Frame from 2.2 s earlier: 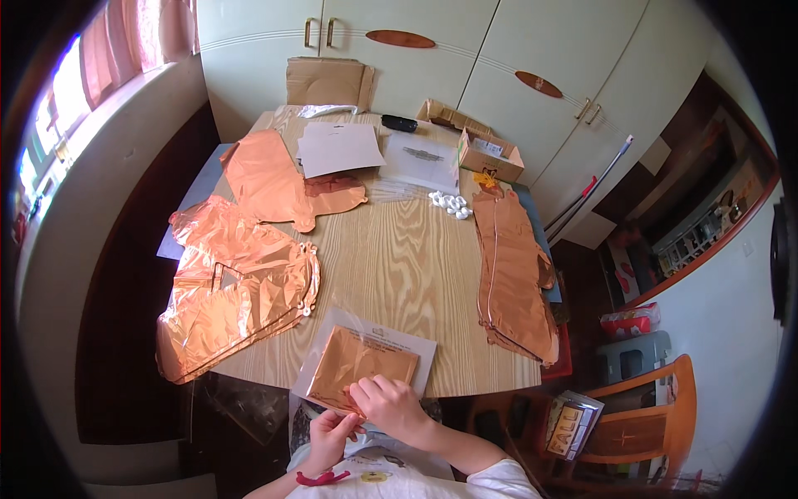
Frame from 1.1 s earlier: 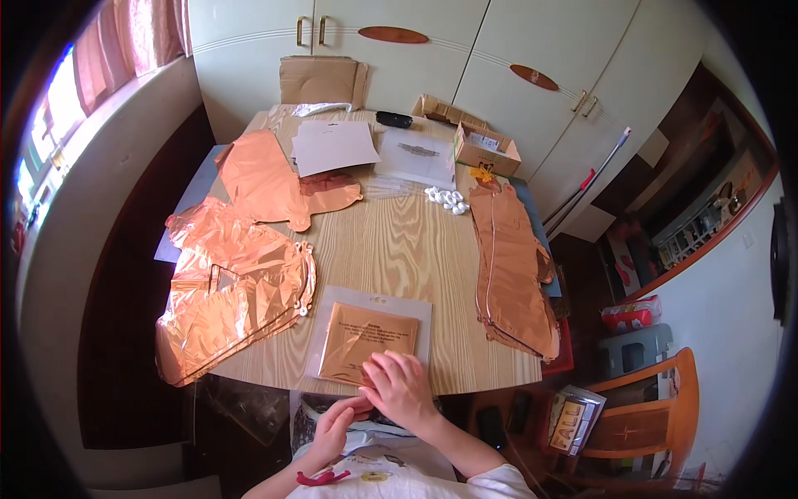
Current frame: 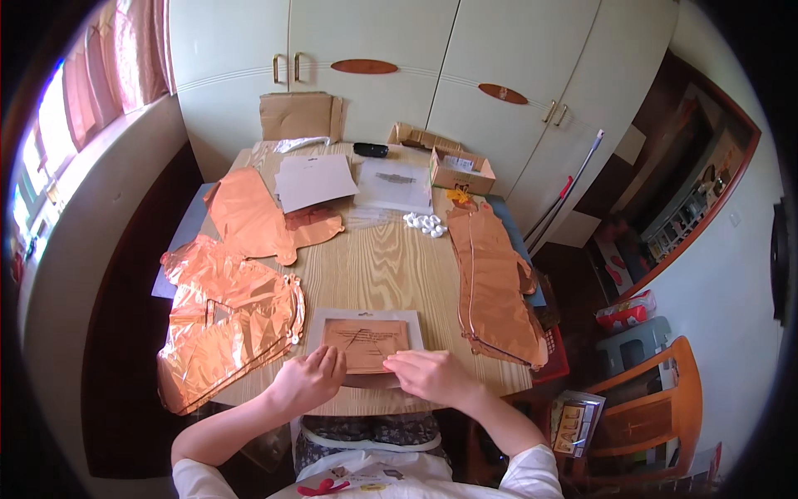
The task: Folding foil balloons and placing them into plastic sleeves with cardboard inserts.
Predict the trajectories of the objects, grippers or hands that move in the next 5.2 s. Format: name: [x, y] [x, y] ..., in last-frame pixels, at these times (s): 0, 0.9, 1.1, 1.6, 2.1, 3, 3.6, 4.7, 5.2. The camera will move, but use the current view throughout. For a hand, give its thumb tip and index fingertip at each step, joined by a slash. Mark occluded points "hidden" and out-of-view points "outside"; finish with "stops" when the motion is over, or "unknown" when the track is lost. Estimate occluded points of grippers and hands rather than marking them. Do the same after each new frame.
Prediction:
clear plastic sleeve with folded copper balloons and card: [365, 347] [369, 335] [360, 342] [364, 350] [365, 360] [353, 360] [357, 368] [361, 354] [361, 353]
small white ribbon roll: hidden [403, 227] [368, 354] hidden hidden hidden hidden hidden hidden
small white ribbon roll with loose tail: hidden hidden [382, 301] [382, 301] [382, 301] [382, 301] [393, 283] [447, 240] [447, 240]
left hand: [330, 372]/[336, 354] [322, 345]/[322, 339] [323, 353]/[323, 345] [327, 369]/[327, 361] [327, 386]/[329, 368] [329, 402]/[334, 378] [338, 408]/[335, 390] [384, 390]/[387, 353] [388, 392]/[386, 347]
right hand: [397, 378]/[390, 363] [412, 238]/[410, 234] [385, 347]/[383, 343] [384, 379]/[371, 371] [361, 442]/[357, 402] [391, 367]/[391, 366] [398, 285]/[394, 282] [403, 243]/[402, 243] [397, 261]/[402, 258]

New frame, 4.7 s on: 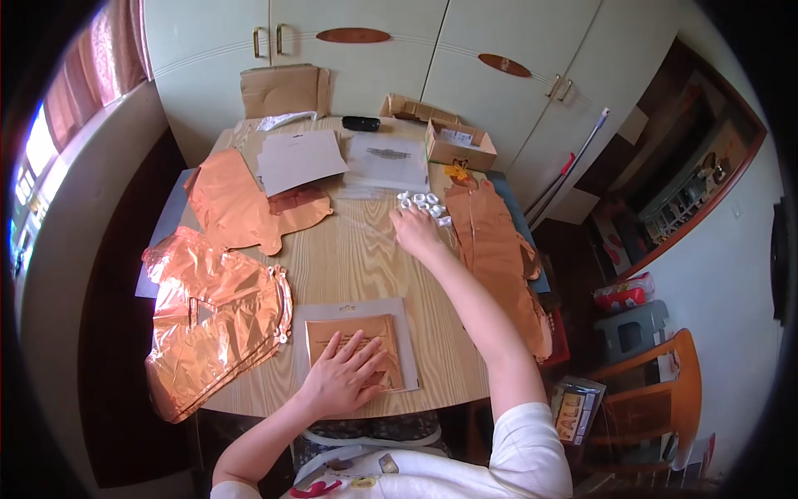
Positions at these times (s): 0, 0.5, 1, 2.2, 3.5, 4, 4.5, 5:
left hand: [381, 389]/[383, 349] [386, 391]/[382, 342] [381, 388]/[379, 343] [384, 384]/[392, 353] [309, 403]/[319, 386] [307, 405]/[318, 387] [318, 422]/[316, 395] [312, 423]/[313, 410]
right hand: [398, 225]/[397, 225] [392, 245]/[397, 241] [427, 403]/[428, 393] [412, 388]/[406, 375] [330, 411]/[331, 402] [343, 415]/[345, 413] [464, 404]/[475, 378] [424, 417]/[424, 396]

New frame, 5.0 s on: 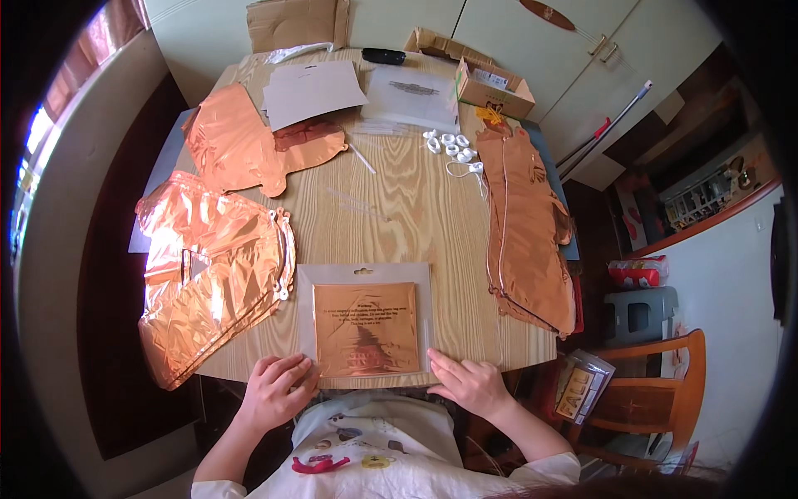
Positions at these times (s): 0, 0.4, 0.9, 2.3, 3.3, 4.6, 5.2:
clear plastic sleeve with folded copper balloons and card: [365, 324] [365, 327] [368, 325] [352, 369] [388, 380] [591, 388] [591, 388]
left hand: [313, 389]/[314, 375] [308, 381]/[310, 374] [311, 363]/[303, 374] [296, 408]/[291, 396] [340, 377]/[345, 374] [453, 402]/[475, 388] [349, 207]/[355, 195]
right hand: [435, 386]/[438, 364] [430, 371]/[439, 368] [429, 363]/[438, 365] [422, 408]/[427, 400] [447, 395]/[440, 382] [534, 287]/[537, 278] [490, 284]/[489, 275]

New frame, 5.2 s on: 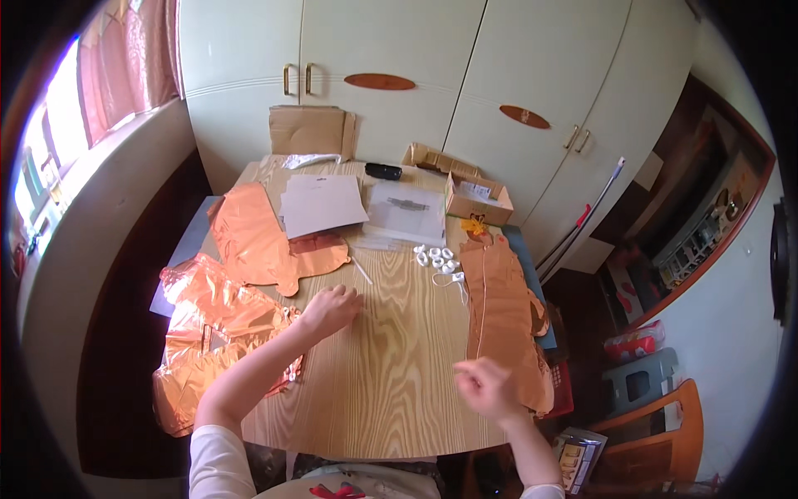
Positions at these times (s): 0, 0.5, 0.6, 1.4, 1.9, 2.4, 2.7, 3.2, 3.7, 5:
thin white straw: [362, 272] [380, 251] [381, 246] hidden hidden hidden hidden hidden hidden hidden
copper foil letter A balloon: [218, 337] [218, 337] [218, 337] [218, 337] [214, 349] [200, 348] [203, 348] [57, 315] [205, 427] [396, 374]
left hand: [349, 311]/[354, 301] [374, 263]/[371, 262] [375, 258]/[372, 257] [233, 453]/[238, 453] [237, 446]/[240, 447] [208, 404]/[176, 389] [177, 363]/[174, 357] unknown
right hand: [463, 376]/[462, 369] [387, 404]/[386, 400] [380, 409]/[382, 407] [275, 365]/[271, 335] [272, 356]/[273, 347] [219, 343]/[220, 332] [248, 365]/[241, 324] [262, 374]/[256, 340] [271, 394]/[262, 307] [483, 367]/[499, 341]

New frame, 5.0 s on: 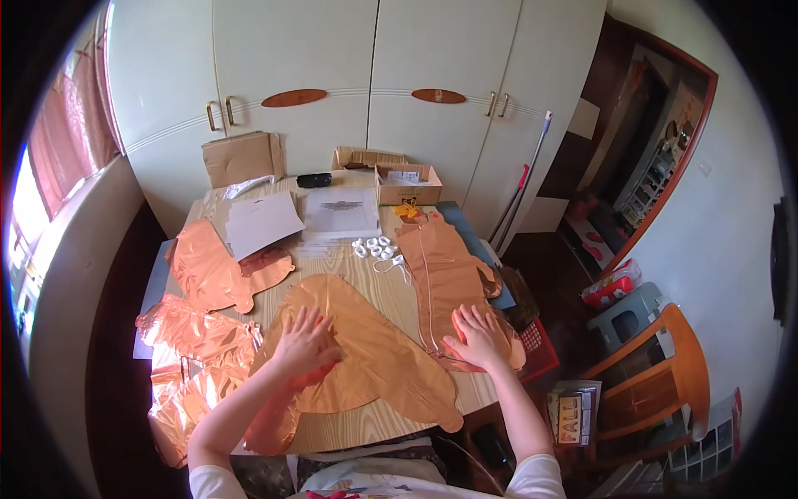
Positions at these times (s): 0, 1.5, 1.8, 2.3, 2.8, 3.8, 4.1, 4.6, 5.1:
copper foil letter A balloon: [347, 356] [290, 376] [290, 376] [290, 376] [283, 402] stops
copper foil letter F balloon: [456, 287] [474, 299] [382, 351] [360, 350] [360, 363] [362, 362] [349, 328] stops
left hand: [335, 348]/[326, 313] [415, 332]/[417, 313] [351, 317]/[342, 301] [321, 313]/[309, 292] [329, 365]/[318, 327] [323, 354]/[315, 315] [232, 315]/[228, 293] [208, 312]/[207, 296] [211, 309]/[212, 299]
right hand: [445, 338]/[456, 310] [485, 299]/[484, 297] [373, 409]/[372, 401] [361, 427]/[361, 408] [400, 391]/[402, 361] [400, 394]/[403, 359] [292, 336]/[287, 315] [234, 307]/[239, 307] [231, 293]/[232, 289]

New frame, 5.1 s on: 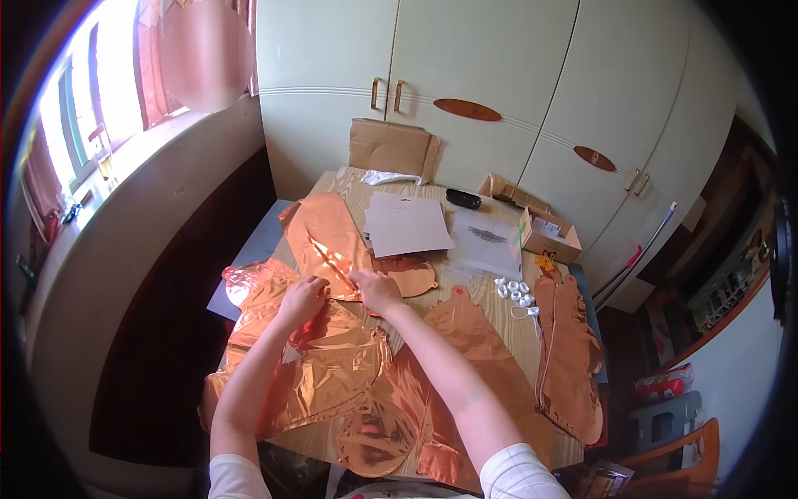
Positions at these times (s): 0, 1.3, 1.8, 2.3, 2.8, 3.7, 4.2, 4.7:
copper foil letter L balloon: [329, 247] [327, 241] [335, 226] [465, 208] [448, 406] [466, 406] stops
left hand: [323, 293]/[327, 283] [345, 289]/[340, 278] [359, 288]/[345, 257] [345, 271]/[330, 258] [424, 356]/[417, 332] [436, 366]/[429, 319] [449, 401]/[464, 366] [446, 412]/[457, 373]
right hand: [353, 285]/[354, 281] [346, 263]/[350, 260] [374, 201]/[378, 200] [540, 224]/[543, 212] [456, 477]/[447, 472] [493, 404]/[491, 390] [495, 397]/[498, 379] [497, 394]/[499, 377]

